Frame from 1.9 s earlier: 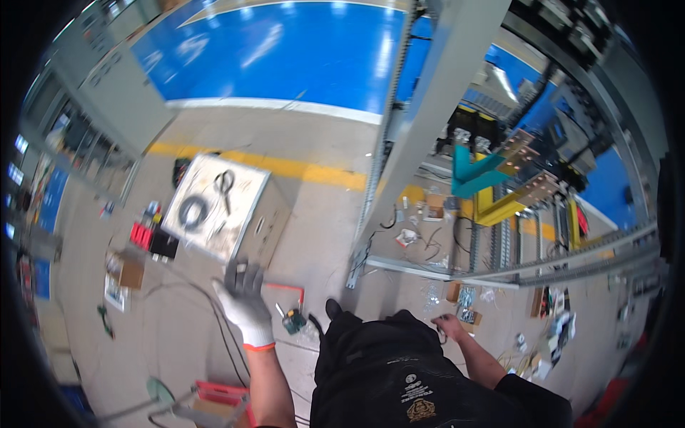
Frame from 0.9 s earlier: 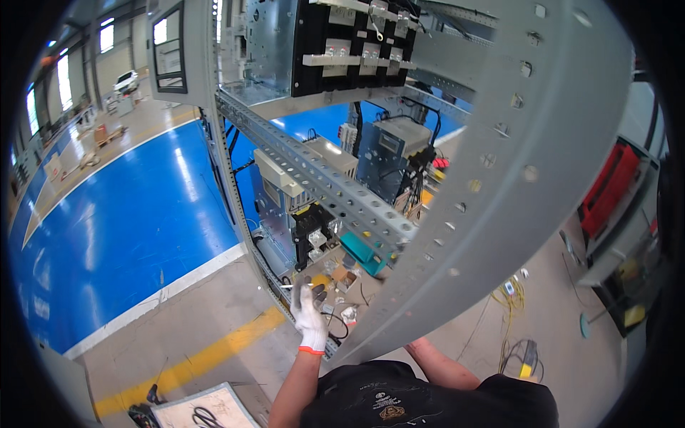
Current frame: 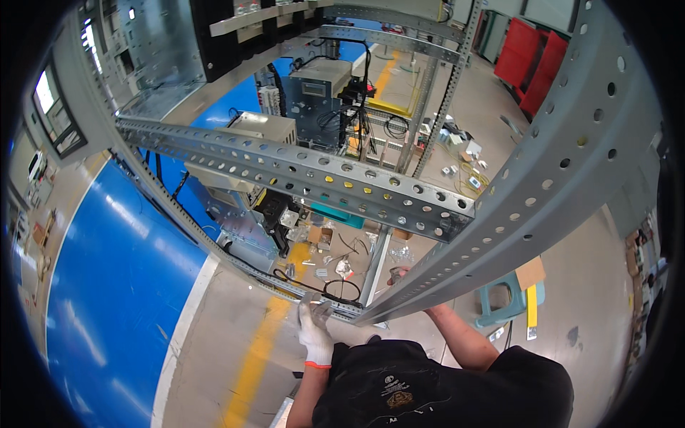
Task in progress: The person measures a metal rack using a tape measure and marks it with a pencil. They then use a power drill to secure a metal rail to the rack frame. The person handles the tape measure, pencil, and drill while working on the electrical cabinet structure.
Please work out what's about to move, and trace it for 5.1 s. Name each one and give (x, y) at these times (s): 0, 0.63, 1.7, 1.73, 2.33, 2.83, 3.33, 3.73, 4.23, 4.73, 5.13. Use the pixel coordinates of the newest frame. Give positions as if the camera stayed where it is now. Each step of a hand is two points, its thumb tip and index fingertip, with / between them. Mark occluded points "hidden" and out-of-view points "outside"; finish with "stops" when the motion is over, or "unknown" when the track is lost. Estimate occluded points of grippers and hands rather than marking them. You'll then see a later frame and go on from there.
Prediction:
tape measure with green blade: (398, 276) (408, 276) hidden hidden (404, 275) (404, 276) (407, 277) (418, 274) (423, 329) (459, 340) (460, 423)
white cigarette: (310, 302) (270, 256) (238, 329) (237, 333) (382, 372) stops
left hand: (299, 305)/(309, 293) (233, 269)/(269, 248) (173, 376)/(188, 422) (169, 379)/(185, 423) (260, 286)/(291, 274) (287, 319)/(281, 321) (279, 336)/(270, 339) (274, 337)/(271, 342) (325, 313)/(320, 316) (394, 323)/(379, 323) (403, 319)/(389, 323)
right hand: (406, 274)/(397, 269) (417, 274)/(410, 265) (406, 279)/(404, 267) (406, 279)/(404, 267) (414, 274)/(408, 270) (412, 275)/(407, 272) (419, 274)/(411, 272) (418, 281)/(419, 272) (429, 313)/(427, 317) (456, 337)/(455, 342) (456, 415)/(455, 419)

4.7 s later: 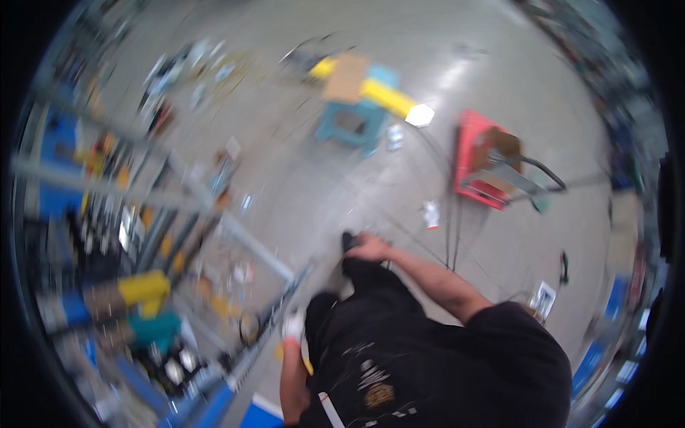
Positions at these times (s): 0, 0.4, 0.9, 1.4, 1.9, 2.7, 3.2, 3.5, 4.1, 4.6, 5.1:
tape measure with green blade: (355, 246) (459, 269) (462, 258) (464, 248) (398, 206) (287, 119) (251, 147) (268, 147) (243, 178) (33, 276) (35, 302)
slotted galvanized metal rail: (268, 319) (268, 319) (291, 301) (280, 284) (279, 227) (124, 296) (74, 331) (77, 357) hidden (71, 373) (66, 362)
left hand: (299, 303)/(296, 307) (306, 268)/(306, 280) (294, 285)/(294, 302) (271, 279)/(275, 277) (296, 214)/(302, 219) (143, 363)/(108, 354) unknown
right hand: (347, 255)/(357, 247) (447, 268)/(452, 267) (453, 256)/(457, 261) (453, 243)/(450, 245) (395, 186)/(390, 195) (272, 99)/(267, 120) (234, 129)/(234, 153) (251, 130)/(252, 153) (220, 170)/(227, 190) unknown

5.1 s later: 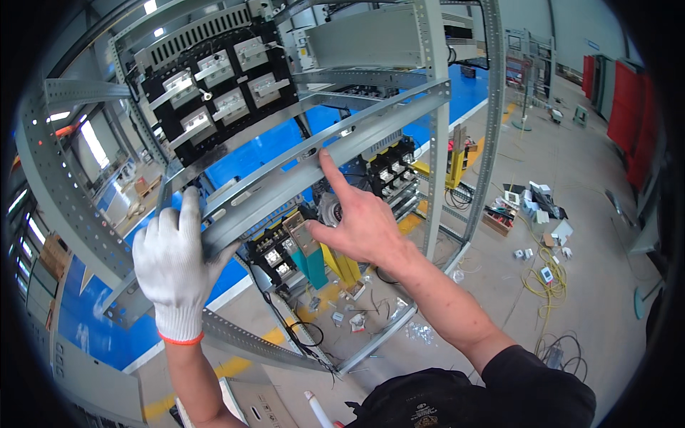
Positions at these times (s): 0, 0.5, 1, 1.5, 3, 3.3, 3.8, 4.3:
tape measure with green blade: (332, 208) (327, 209) (328, 201) (317, 218) (311, 215) (311, 205) (405, 186) (570, 235)
slotted galvanized metal rail: (280, 184) (261, 195) (235, 209) (259, 195) (300, 173) (315, 163) (319, 164) (300, 170)
left hand: (222, 248)/(188, 191) (279, 183)/(282, 144) (290, 190)/(285, 173) (285, 201)/(280, 191) (285, 198)/(282, 184) (280, 205)/(283, 175) (286, 204)/(284, 184) (286, 205)/(283, 186)
right hand: (315, 229)/(330, 151) (314, 228)/(333, 153) (310, 225)/(316, 150) (311, 236)/(285, 154) (311, 232)/(280, 152) (310, 222)/(282, 148) (392, 205)/(394, 173) (570, 231)/(573, 225)

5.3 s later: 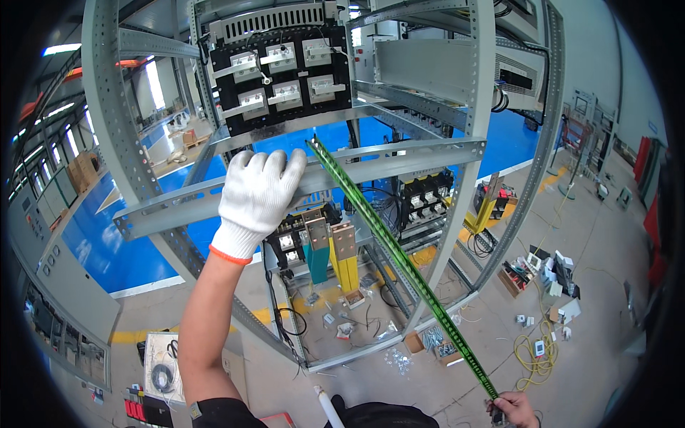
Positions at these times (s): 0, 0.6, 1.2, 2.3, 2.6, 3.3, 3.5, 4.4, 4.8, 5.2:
tape measure with green blade: (500, 414) (553, 379) (635, 306) (554, 193) (560, 183) (541, 193) (561, 202) (532, 196) stops
slotted galvanized metal rail: (310, 174) (289, 143) (282, 152) (258, 161) (255, 160) (252, 169) (259, 166) (260, 159) (274, 155) (276, 157)
left hand: (297, 193)/(299, 154) (280, 168)/(272, 122) (270, 162)/(266, 128) (265, 157)/(269, 134) (266, 164)/(272, 133) (267, 165)/(273, 134) (270, 164)/(275, 132) (268, 158)/(273, 135) (261, 154)/(268, 133) (268, 162)/(269, 135)
right hand: (499, 398)/(493, 404) (559, 352)/(550, 366) (602, 244)/(602, 265) (521, 159)/(521, 176) (527, 152)/(528, 169) (509, 157)/(510, 172) (516, 158)/(517, 174) (503, 159)/(509, 175) (497, 156)/(505, 176) (498, 157)/(503, 176)

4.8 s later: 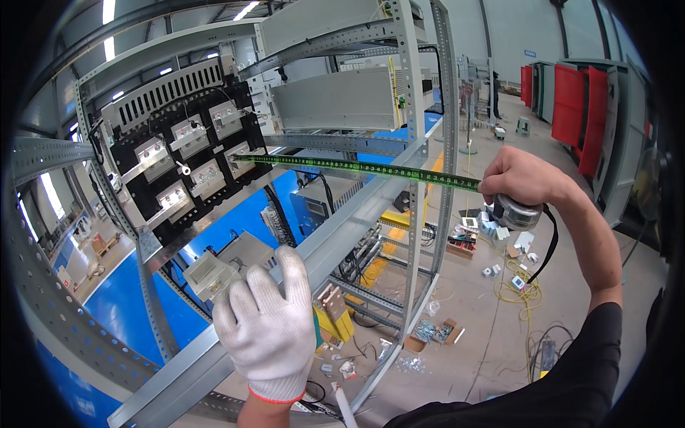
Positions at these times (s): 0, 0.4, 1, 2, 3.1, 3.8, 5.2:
tape measure with green blade: (517, 211) (517, 211) (507, 206) (554, 302) (549, 318) (550, 301) (524, 227)
slotted galvanized metal rail: (294, 276) (294, 277) (293, 279) (287, 248) (291, 228) (291, 224) (289, 307)
left hand: (275, 281)/(274, 254) (283, 285)/(275, 256) (274, 272)/(272, 252) (272, 283)/(244, 254) (309, 240)/(275, 189) (277, 253)/(271, 205) (317, 271)/(299, 241)
right hand: (485, 189)/(490, 199) (485, 189)/(489, 199) (479, 186)/(482, 193) (543, 278)/(538, 293) (536, 298)/(531, 313) (533, 282)/(531, 296) (493, 210)/(495, 224)

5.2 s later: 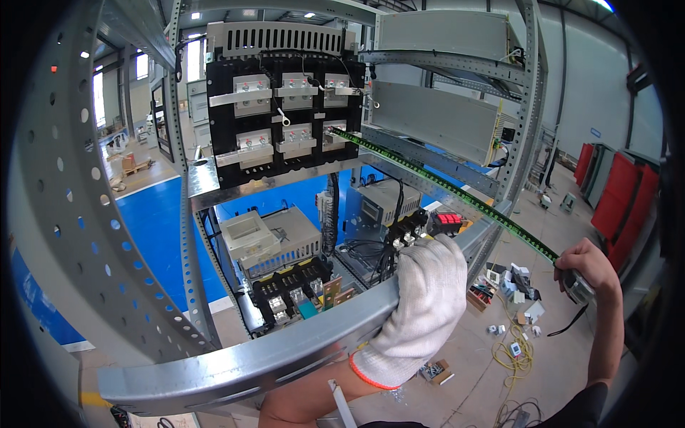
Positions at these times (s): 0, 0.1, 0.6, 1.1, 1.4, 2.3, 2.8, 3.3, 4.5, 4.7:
tape measure with green blade: (578, 286) (577, 284) (574, 285) (569, 289) (568, 294) (566, 300) stops
slotted galvanized metal rail: (391, 300) (387, 301) (385, 299) (389, 296) (411, 273) (447, 257) stops
left hand: (430, 271)/(432, 237) (430, 272)/(431, 236) (428, 269)/(429, 236) (431, 264)/(429, 238) (423, 262)/(426, 238) (434, 250)/(435, 245) (435, 248)/(435, 248) (439, 245)/(436, 248) (435, 249)/(434, 249) (435, 249)/(434, 249)

